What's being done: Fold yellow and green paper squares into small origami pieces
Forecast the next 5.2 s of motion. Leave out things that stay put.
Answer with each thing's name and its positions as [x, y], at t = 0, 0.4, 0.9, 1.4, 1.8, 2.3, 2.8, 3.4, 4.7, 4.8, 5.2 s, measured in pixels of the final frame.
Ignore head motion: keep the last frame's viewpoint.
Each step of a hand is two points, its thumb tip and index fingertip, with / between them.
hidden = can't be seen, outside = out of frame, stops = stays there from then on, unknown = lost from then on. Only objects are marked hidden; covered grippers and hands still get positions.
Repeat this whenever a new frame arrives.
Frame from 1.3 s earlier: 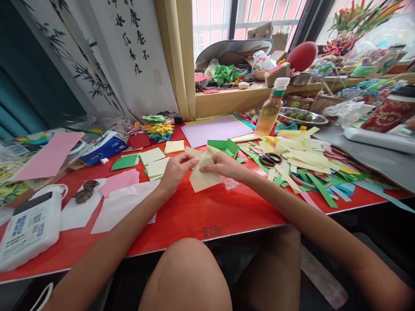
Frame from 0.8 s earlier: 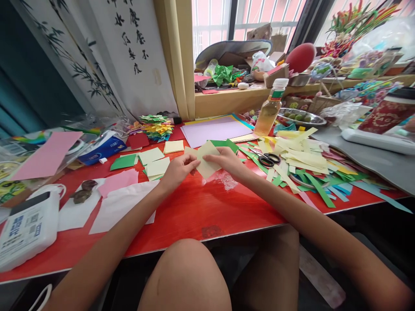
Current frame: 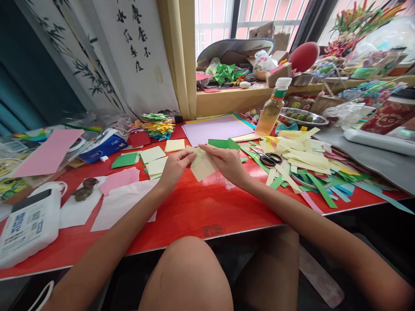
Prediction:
pale yellow origami paper square: [203, 165] [202, 166] [203, 166] [198, 161] [198, 148] [206, 149] [204, 145] [201, 146] [200, 147] [201, 149] [205, 152]
left hand: [197, 154]/[202, 155] [197, 154]/[200, 156] [197, 154]/[200, 158] [194, 154]/[195, 157] [193, 156]/[190, 154] [201, 165]/[208, 157] [198, 158]/[200, 156] [197, 153]/[197, 151] [197, 155]/[195, 156] [198, 156]/[196, 157] [199, 160]/[198, 160]
right hand: [210, 153]/[199, 146] [204, 154]/[196, 151] [203, 154]/[196, 151] [199, 161]/[196, 160] [200, 158]/[199, 158] [211, 148]/[213, 152] [207, 149]/[206, 154] [204, 155]/[199, 155] [201, 158]/[197, 161] [200, 161]/[196, 162] [200, 166]/[197, 166]

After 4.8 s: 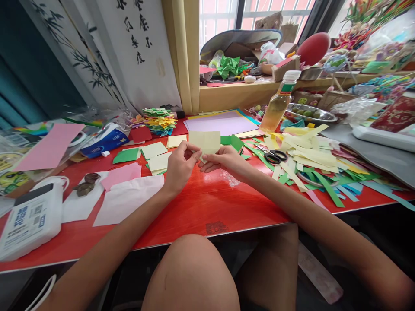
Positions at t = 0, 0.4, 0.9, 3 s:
pale yellow origami paper square: [205, 144] [208, 148] [205, 146] [195, 151]
left hand: [201, 152]/[199, 152] [202, 156]/[201, 156] [199, 153]/[196, 141] unknown
right hand: [204, 156]/[199, 158] [203, 162]/[201, 162] [203, 162]/[203, 164] [205, 155]/[211, 162]

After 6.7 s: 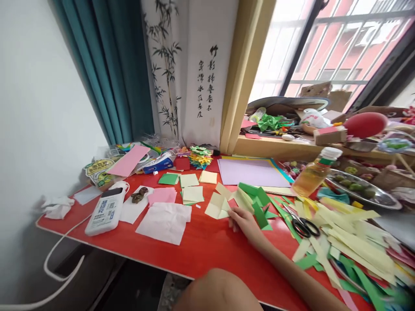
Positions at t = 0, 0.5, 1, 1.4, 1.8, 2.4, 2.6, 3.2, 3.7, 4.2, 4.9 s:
pale yellow origami paper square: [219, 206] [221, 197] [222, 198] [221, 202] [223, 211] [226, 217] [226, 218] [226, 219] [225, 219] [223, 222] [222, 226]
right hand: [228, 208]/[231, 219] [230, 206]/[231, 215] [232, 204]/[233, 213] [232, 205]/[232, 214] [230, 205]/[225, 209] [230, 207]/[224, 209] [230, 207]/[227, 212] [229, 208]/[226, 215] [229, 209]/[226, 215] [226, 211]/[225, 220] [225, 213]/[229, 224]

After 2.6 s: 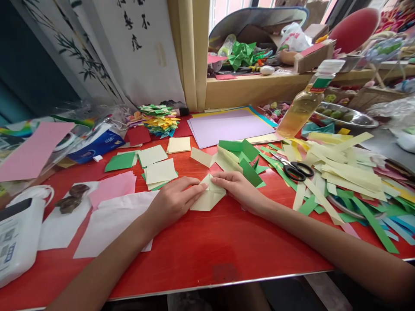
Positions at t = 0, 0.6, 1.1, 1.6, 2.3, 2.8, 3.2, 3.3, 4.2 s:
pale yellow origami paper square: [209, 194] [209, 196] [208, 197] [206, 201] [206, 207] [207, 208] [206, 207] [204, 207] [197, 201]
left hand: [200, 193]/[209, 186] [203, 195]/[211, 190] [203, 189]/[211, 188] [203, 190]/[205, 181] [206, 190]/[200, 194] [205, 189]/[201, 194] [205, 186]/[200, 194] [205, 185]/[201, 194] [198, 181]/[200, 183]
right hand: [212, 177]/[209, 186] [211, 180]/[208, 190] [211, 182]/[209, 190] [208, 186]/[210, 197] [206, 189]/[216, 200] [206, 190]/[216, 201] [205, 190]/[217, 200] [205, 192]/[223, 199] [205, 192]/[210, 201]

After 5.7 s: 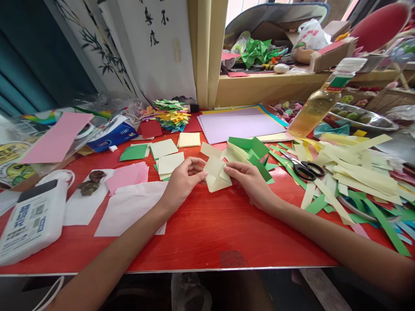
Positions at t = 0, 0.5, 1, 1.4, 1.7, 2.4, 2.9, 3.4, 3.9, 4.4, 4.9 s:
pale yellow origami paper square: [217, 174] [219, 175] [221, 180] [219, 179] [220, 180] [216, 184] [217, 187] [218, 193] [218, 194] [219, 181] [217, 175]
left hand: [208, 172]/[206, 165] [209, 171]/[210, 164] [210, 173]/[217, 168] [208, 172]/[214, 170] [210, 172]/[213, 172] [213, 173]/[213, 173] [215, 176]/[212, 180] [217, 179]/[212, 187] [217, 177]/[215, 182] [212, 173]/[212, 175] [214, 176]/[213, 173]
right hand: [227, 167]/[218, 168] [229, 165]/[221, 158] [228, 166]/[222, 166] [228, 167]/[220, 165] [227, 167]/[221, 167] [221, 173]/[214, 172] [220, 175]/[216, 179] [219, 178]/[215, 184] [216, 185]/[222, 193] [223, 169]/[218, 177] [222, 170]/[214, 167]

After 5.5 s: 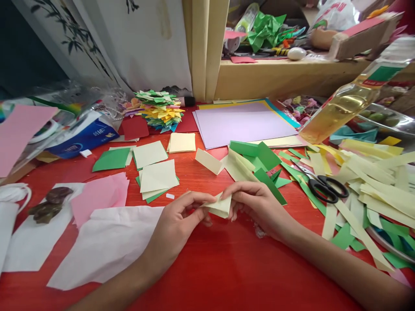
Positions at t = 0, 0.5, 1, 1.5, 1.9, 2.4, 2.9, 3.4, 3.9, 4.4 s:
pale yellow origami paper square: [219, 206] [212, 204] [209, 206] [212, 206] [213, 203] [213, 207] [221, 203] [217, 196] [216, 204] [216, 200]
left hand: [208, 207]/[214, 201] [198, 199]/[203, 202] [202, 201]/[203, 199] [201, 200]/[204, 199] [204, 200]/[205, 195] [203, 200]/[208, 195] [212, 212]/[219, 198] [208, 204]/[210, 206] [213, 207]/[209, 216] [208, 203]/[206, 198]
right hand: [229, 194]/[222, 199] [225, 203]/[214, 207] [222, 204]/[211, 205] [219, 208]/[209, 192] [218, 207]/[210, 190] [217, 211]/[209, 198] [227, 197]/[219, 190] [235, 192]/[224, 193] [227, 203]/[215, 200] [229, 197]/[213, 186]

